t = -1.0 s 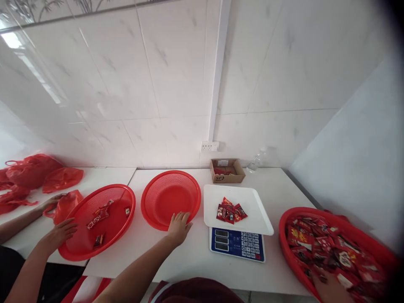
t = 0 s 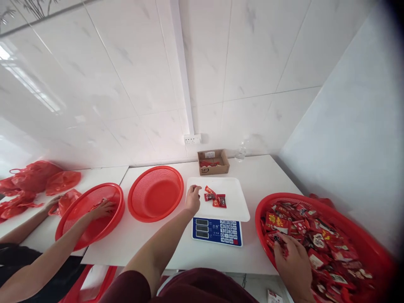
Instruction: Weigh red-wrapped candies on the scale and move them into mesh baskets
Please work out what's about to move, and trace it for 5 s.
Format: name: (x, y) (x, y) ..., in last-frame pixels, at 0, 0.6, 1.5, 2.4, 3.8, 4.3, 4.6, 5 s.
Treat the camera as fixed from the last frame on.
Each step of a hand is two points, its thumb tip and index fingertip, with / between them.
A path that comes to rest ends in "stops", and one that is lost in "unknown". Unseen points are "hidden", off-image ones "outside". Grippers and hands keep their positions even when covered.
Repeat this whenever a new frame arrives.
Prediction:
red-wrapped candy: hidden hidden hidden hidden hidden hidden (310, 248) (285, 230)
left hand: (194, 197)/(201, 188) (168, 214)/(168, 204) (159, 230)/(163, 217) (158, 231)/(162, 217) (177, 221)/(180, 211) (190, 239)/(193, 227) (195, 248)/(198, 235) (210, 246)/(212, 231)
right hand: (275, 243)/(275, 233) (202, 198)/(206, 189) (204, 180)/(204, 189) (200, 202)/(200, 198) (278, 250)/(280, 239) (294, 262)/(283, 240) (304, 254)/(301, 238) (277, 234)/(276, 218)

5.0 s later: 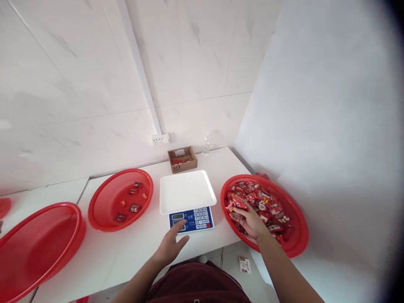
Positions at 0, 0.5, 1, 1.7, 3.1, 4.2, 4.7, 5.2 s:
red-wrapped candy: (239, 203) (182, 206) (177, 202) (176, 195) stops
red candy with white round logo: hidden hidden hidden (176, 217) (193, 202) hidden (193, 201) (193, 201)
small red and yellow candy: hidden hidden hidden hidden (171, 235) (190, 194) (190, 190) (190, 190)
left hand: (185, 236)/(186, 222) (176, 208)/(185, 211) (170, 209)/(173, 211) (167, 216)/(169, 218) (170, 226)/(168, 222) (171, 239)/(170, 232) (168, 243)/(168, 240) (176, 239)/(176, 237)
right hand: (234, 208)/(233, 196) (180, 208)/(176, 209) (178, 204)/(173, 206) (180, 206)/(178, 212) (181, 209)/(185, 200) (186, 201)/(186, 198) (225, 200)/(224, 197) (240, 227)/(237, 219)

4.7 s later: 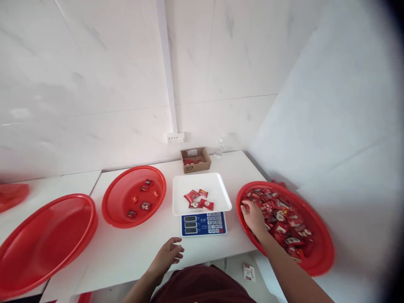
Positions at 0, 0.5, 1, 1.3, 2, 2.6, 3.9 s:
left hand: (184, 246)/(182, 242) (194, 243)/(191, 239) (191, 243)/(188, 240) (191, 242)/(188, 239) (191, 243)/(188, 241) (188, 249)/(186, 245) (184, 254)/(182, 250)
right hand: (242, 206)/(240, 203) (257, 237)/(252, 227) (256, 232)/(251, 224) (264, 225)/(265, 218) (275, 223)/(273, 210) (209, 196)/(208, 191) (210, 208)/(205, 204)

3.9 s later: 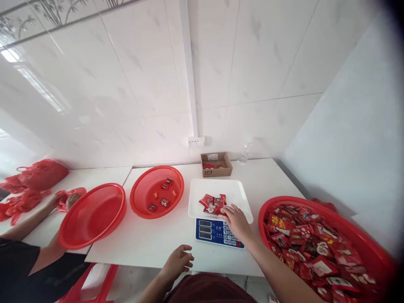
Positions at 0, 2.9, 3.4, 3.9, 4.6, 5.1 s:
red mesh basket: (92, 215) (137, 186) (143, 192) (155, 207) (159, 209) (159, 209)
red-wrapped candy: (206, 200) hidden hidden hidden (207, 192) (170, 193)
left hand: (194, 254)/(193, 250) (128, 204)/(135, 199) (158, 220)/(160, 211) (155, 235)/(155, 237) (158, 239)/(158, 237) (159, 241)/(160, 239)

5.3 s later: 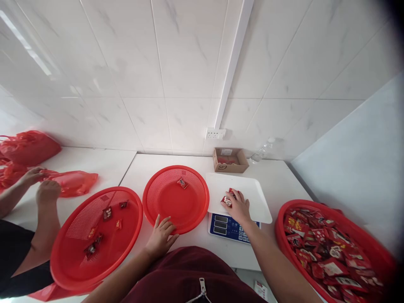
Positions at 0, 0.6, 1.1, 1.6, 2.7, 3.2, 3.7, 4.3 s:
red candy with white round logo: (237, 204) (237, 204) (237, 204) (237, 204) (237, 204) (233, 203) (234, 203) (207, 201)
red and white wrapped candy: (227, 201) (230, 194) (240, 185) (209, 191) (202, 201) (194, 191) stops
right hand: (224, 201)/(226, 193) (226, 195)/(229, 194) (233, 182)/(237, 185) (202, 190)/(205, 191) (201, 202)/(199, 193) (231, 204)/(231, 197) (236, 206)/(233, 201) (212, 205)/(207, 199)

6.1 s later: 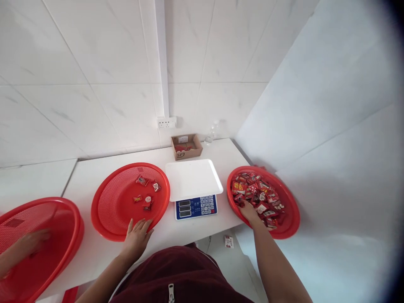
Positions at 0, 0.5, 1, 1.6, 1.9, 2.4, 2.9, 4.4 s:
handful of red-wrapped candies: hidden hidden hidden hidden hidden hidden (185, 212) (172, 221)
left hand: (151, 229)/(153, 223) (145, 226)/(147, 220) (144, 226)/(147, 220) (144, 226)/(147, 220) (144, 226)/(147, 219) (141, 224)/(144, 214) (178, 208)/(182, 205) (170, 210)/(172, 213)

